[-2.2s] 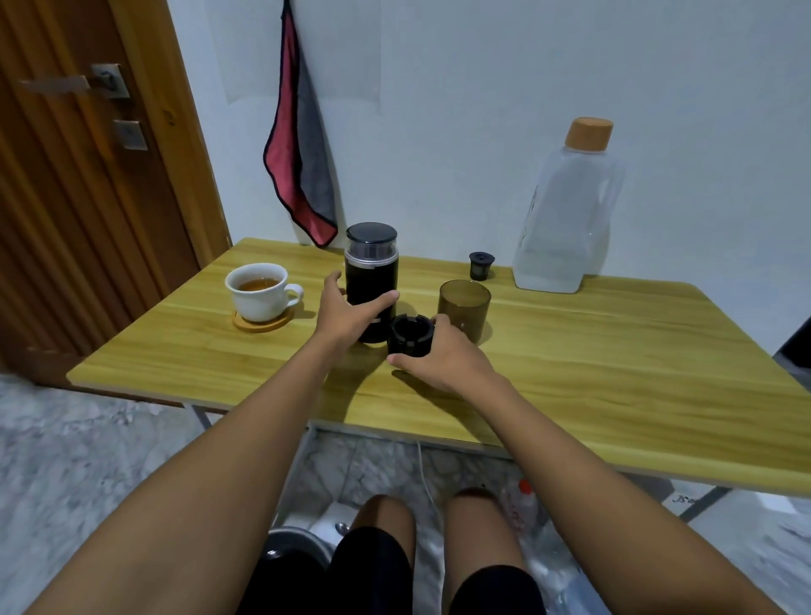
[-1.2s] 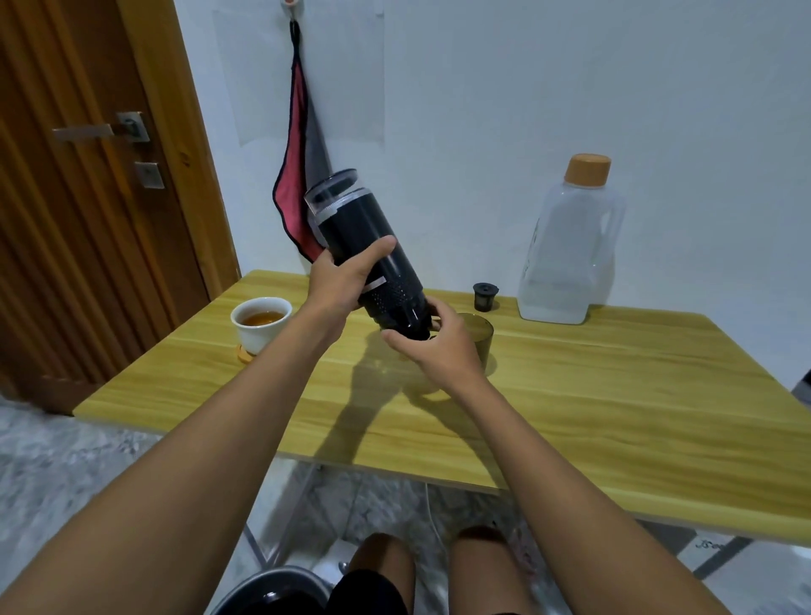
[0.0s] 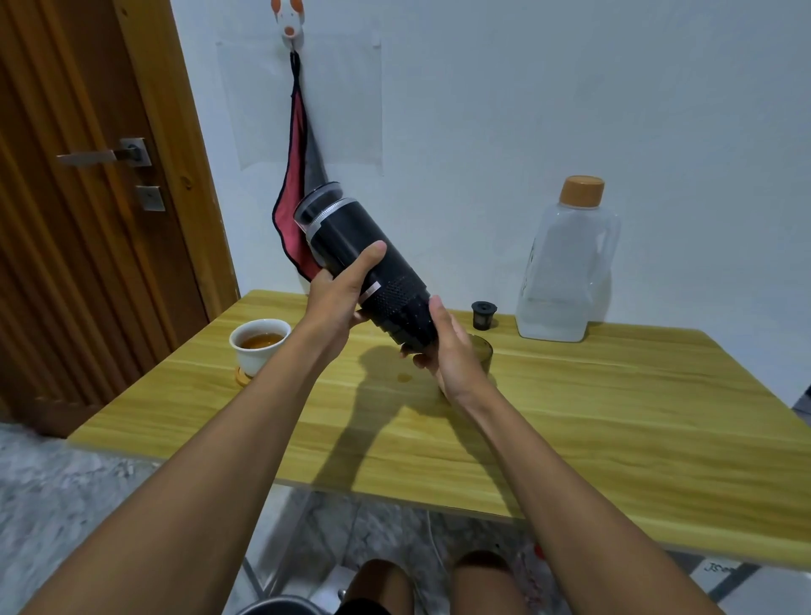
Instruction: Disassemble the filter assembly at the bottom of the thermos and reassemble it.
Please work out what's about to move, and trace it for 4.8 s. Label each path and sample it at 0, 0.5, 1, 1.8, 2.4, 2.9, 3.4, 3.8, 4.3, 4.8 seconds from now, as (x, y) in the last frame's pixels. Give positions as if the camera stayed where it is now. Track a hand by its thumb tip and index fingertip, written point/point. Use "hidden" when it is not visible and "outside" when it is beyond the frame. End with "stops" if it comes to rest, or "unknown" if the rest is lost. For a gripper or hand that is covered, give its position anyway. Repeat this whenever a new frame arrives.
black thermos body: (359, 256) (360, 256) (366, 259) (375, 249) (379, 246) (391, 245) (388, 252) (374, 253) (370, 256) (373, 246)
black filter cap: (413, 328) (411, 331) (416, 333) (425, 323) (427, 323) (440, 326) (437, 327) (429, 319) (425, 320) hidden
translucent brown cup: (482, 353) (482, 353) (482, 353) (482, 353) (482, 353) (482, 353) (482, 353) (482, 353) (440, 366) (430, 341)
left hand: (381, 245)/(371, 253) (382, 250)/(375, 253) (389, 254)/(383, 255) (401, 240)/(394, 248) (407, 239)/(398, 246) (417, 239)/(410, 249) (410, 241)/(403, 251) (398, 244)/(383, 248) (392, 246)/(376, 251) (393, 244)/(390, 241)
right hand: (428, 297)/(408, 311) (423, 306)/(400, 313) (432, 309)/(412, 316) (447, 299)/(415, 315) (441, 299)/(418, 307) (460, 303)/(429, 307) (447, 304)/(437, 310) (474, 304)/(485, 298) (421, 384)/(448, 344) (417, 347)/(425, 314)

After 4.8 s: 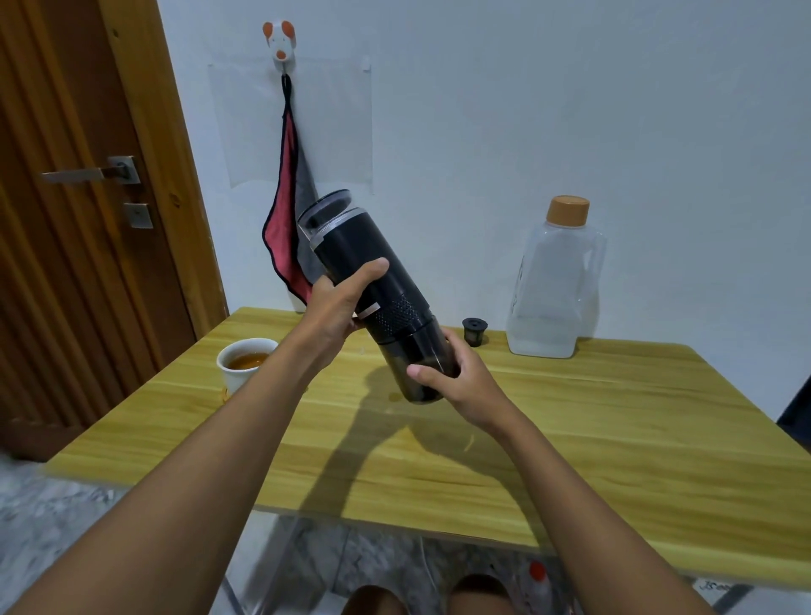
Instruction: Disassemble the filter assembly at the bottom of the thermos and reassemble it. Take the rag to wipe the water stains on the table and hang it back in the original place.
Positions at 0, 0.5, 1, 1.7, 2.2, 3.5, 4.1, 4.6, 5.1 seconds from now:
black thermos body: (364, 266) (373, 259) (396, 266) (404, 259) (423, 268) (419, 265) (414, 276) stops
translucent brown cup: (421, 364) (422, 364) (427, 367) (419, 371) (413, 364) (414, 324) stops
left hand: (384, 265)/(380, 261) (400, 267)/(393, 256) (426, 271)/(412, 253) (432, 260)/(422, 251) (443, 263)/(428, 255) (429, 269)/(411, 255) (335, 189)/(309, 173) (284, 161)/(277, 151) (284, 159)/(286, 164)
right hand: (408, 368)/(416, 333) (407, 364)/(414, 327) (404, 369)/(419, 333) (407, 360)/(405, 339) (399, 347)/(416, 309) (406, 308)/(425, 277) (364, 192)/(372, 171) (311, 159)/(310, 153) (299, 140)/(298, 141)

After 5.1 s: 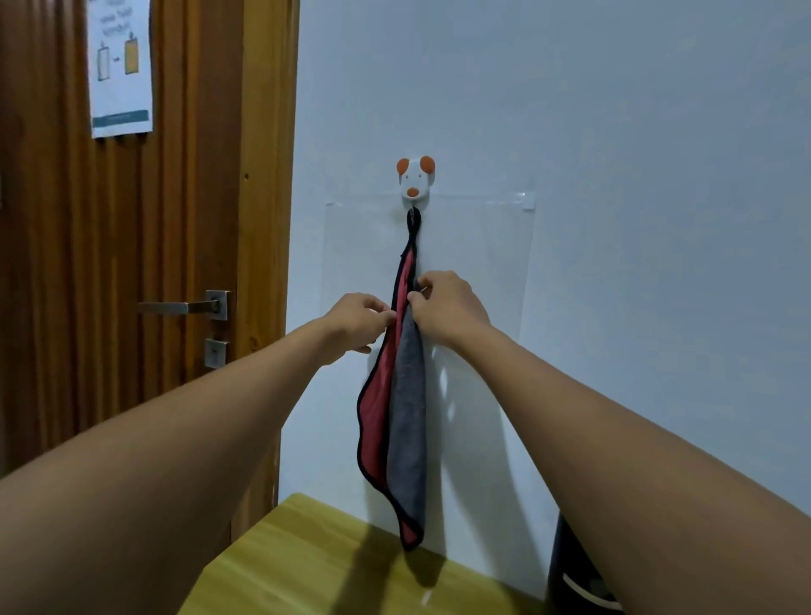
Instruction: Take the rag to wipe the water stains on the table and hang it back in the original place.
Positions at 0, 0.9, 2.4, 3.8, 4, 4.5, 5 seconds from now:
pink and gray rag: (395, 406) (418, 409) outside outside outside outside outside
left hand: (391, 311)/(392, 317) (417, 249)/(421, 256) outside outside outside outside outside
right hand: (415, 290)/(413, 290) (469, 221)/(458, 221) outside outside outside outside outside

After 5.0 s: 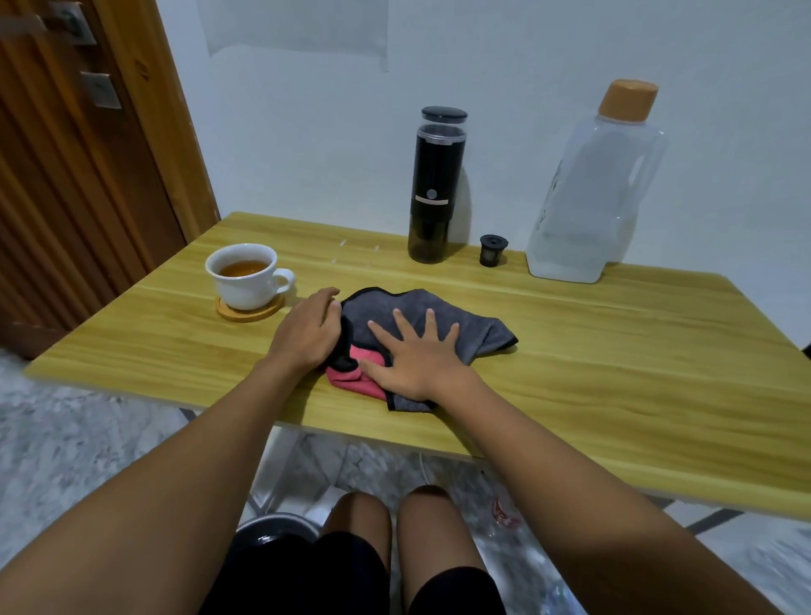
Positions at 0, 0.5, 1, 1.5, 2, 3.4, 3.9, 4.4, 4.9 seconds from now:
pink and gray rag: (416, 340) (469, 348) (434, 338) (430, 335) (412, 297) (314, 97) (299, 96) (311, 132) (301, 120)
left hand: (335, 301)/(334, 290) (339, 303)/(336, 291) (338, 302)/(336, 291) (340, 304)/(345, 302) (368, 248)/(377, 262) outside outside outside (276, 29)/(272, 23)
right hand: (354, 362)/(370, 323) (416, 365)/(431, 326) (375, 352)/(401, 315) (377, 343)/(383, 339) (393, 215)/(392, 214) outside outside outside outside

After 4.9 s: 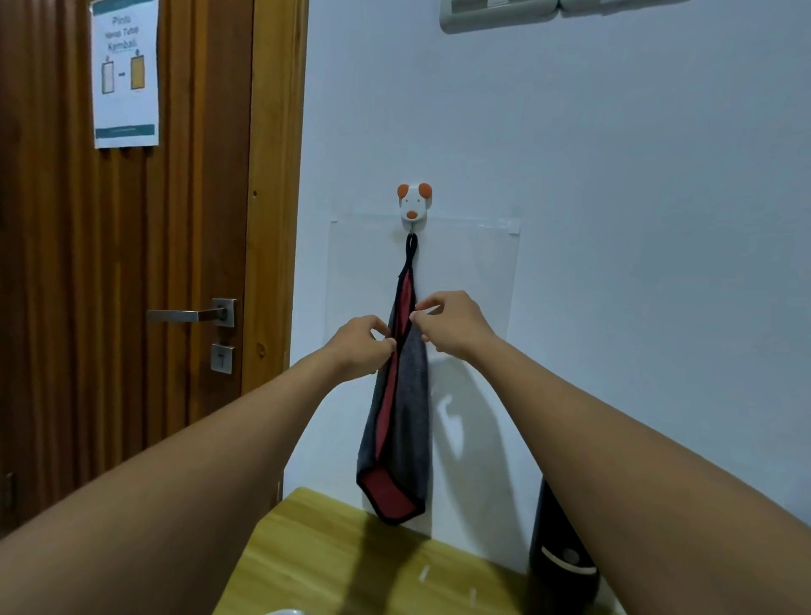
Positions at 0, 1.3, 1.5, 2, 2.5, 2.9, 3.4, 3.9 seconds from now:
left hand: (393, 337)/(389, 328) outside outside outside outside outside outside outside
right hand: (416, 312)/(414, 309) outside outside outside outside outside outside outside

